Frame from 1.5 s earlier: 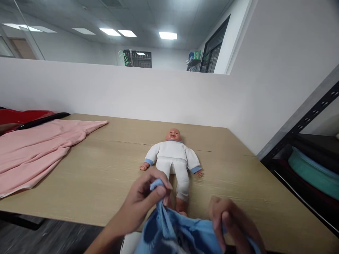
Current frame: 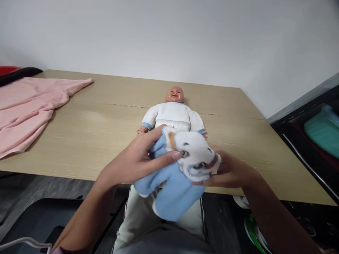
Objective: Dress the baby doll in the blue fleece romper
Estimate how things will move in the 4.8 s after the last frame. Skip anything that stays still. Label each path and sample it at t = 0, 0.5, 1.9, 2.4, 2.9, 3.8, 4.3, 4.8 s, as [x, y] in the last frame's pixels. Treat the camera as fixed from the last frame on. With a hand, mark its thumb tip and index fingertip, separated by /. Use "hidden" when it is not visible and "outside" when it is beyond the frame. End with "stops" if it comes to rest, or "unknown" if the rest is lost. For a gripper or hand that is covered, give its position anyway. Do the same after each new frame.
blue fleece romper: [175, 173] [174, 165] [174, 176] [175, 165] [172, 162] [171, 149] [175, 149] [178, 154]
left hand: [178, 155]/[177, 144] [167, 147]/[166, 147] [162, 192]/[168, 176] [162, 158]/[160, 161] [160, 159]/[158, 158] [155, 145]/[156, 142] [159, 151]/[162, 138] [182, 147]/[180, 138]
right hand: [193, 184]/[193, 178] [182, 183]/[170, 161] [178, 192]/[169, 168] [175, 162]/[174, 157] [172, 160]/[171, 152] [172, 150]/[170, 141] [187, 145]/[188, 140] [189, 148]/[188, 135]

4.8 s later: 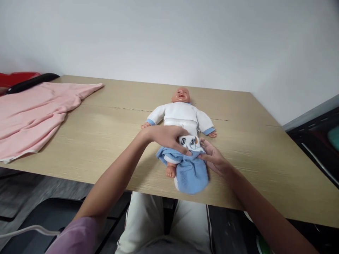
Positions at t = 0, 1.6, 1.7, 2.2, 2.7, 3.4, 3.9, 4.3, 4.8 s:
blue fleece romper: [185, 162] [191, 161] [192, 161] [193, 156] [191, 157] [192, 165] [195, 168] [196, 167] [190, 158]
left hand: [190, 155]/[188, 145] [193, 163]/[194, 164] [191, 164]/[192, 162] [185, 158]/[192, 156] [186, 167]/[192, 164] [189, 168]/[190, 159] [190, 169]/[191, 155] [196, 166]/[195, 152] [188, 157]/[196, 147]
right hand: [197, 155]/[196, 141] [204, 177]/[201, 173] [205, 167]/[201, 166] [208, 169]/[195, 162] [202, 162]/[201, 153] [198, 171]/[200, 166] [203, 171]/[203, 169] [198, 170]/[204, 167] [200, 162]/[209, 154]

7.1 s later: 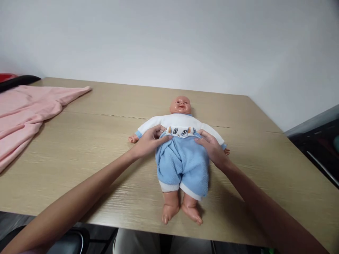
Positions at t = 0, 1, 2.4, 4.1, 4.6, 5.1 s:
blue fleece romper: [182, 159] [182, 158] [179, 155] [180, 151] [182, 157] [180, 156]
baby doll: [181, 145] [182, 143] [179, 141] [180, 137] [181, 142] [180, 142]
left hand: [173, 138]/[168, 138] [162, 145]/[164, 141] [158, 133]/[158, 135] [163, 132]/[166, 132] [156, 129]/[161, 130] [158, 125]/[160, 129]
right hand: [195, 140]/[196, 140] [202, 148]/[196, 144] [199, 142]/[199, 145] [202, 139]/[194, 145] [207, 139]/[202, 141] unknown

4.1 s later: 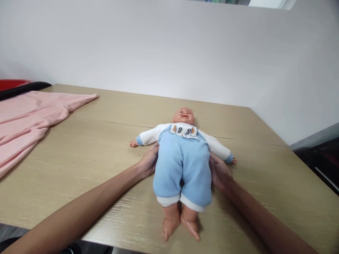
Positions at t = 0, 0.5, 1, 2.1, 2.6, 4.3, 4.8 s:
blue fleece romper: [183, 162] [185, 169] stops
left hand: [166, 142]/[169, 142] [159, 139]/[164, 140] [161, 136]/[162, 139] [160, 141]/[160, 140] [151, 139]/[152, 138] [173, 123]/[174, 124] [166, 137]/[169, 129]
right hand: [205, 151]/[196, 157] [210, 151]/[205, 152] unknown

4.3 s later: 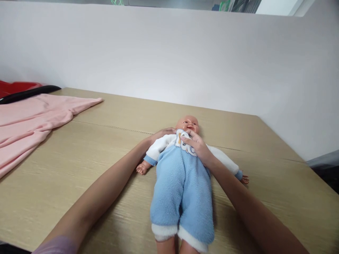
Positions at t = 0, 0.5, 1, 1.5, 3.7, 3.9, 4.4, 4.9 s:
left hand: [175, 131]/[176, 132] [168, 147]/[171, 137] [189, 139]/[192, 136] [221, 154]/[221, 153] [203, 138]/[202, 133] [204, 140]/[204, 134] [201, 140]/[202, 136] [217, 154]/[216, 149]
right hand: [181, 137]/[183, 137] [195, 143]/[200, 146] [229, 178]/[231, 163] [236, 155]/[242, 144] [215, 155]/[214, 147] [225, 163]/[224, 153] [239, 161]/[240, 153] [216, 170]/[215, 179]

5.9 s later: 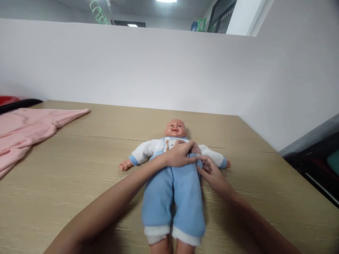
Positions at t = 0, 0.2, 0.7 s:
left hand: [199, 159]/[199, 153] [196, 156]/[199, 150] [201, 158]/[201, 144]
right hand: [196, 165]/[198, 162] [201, 165]/[204, 161] [217, 166]/[217, 156]

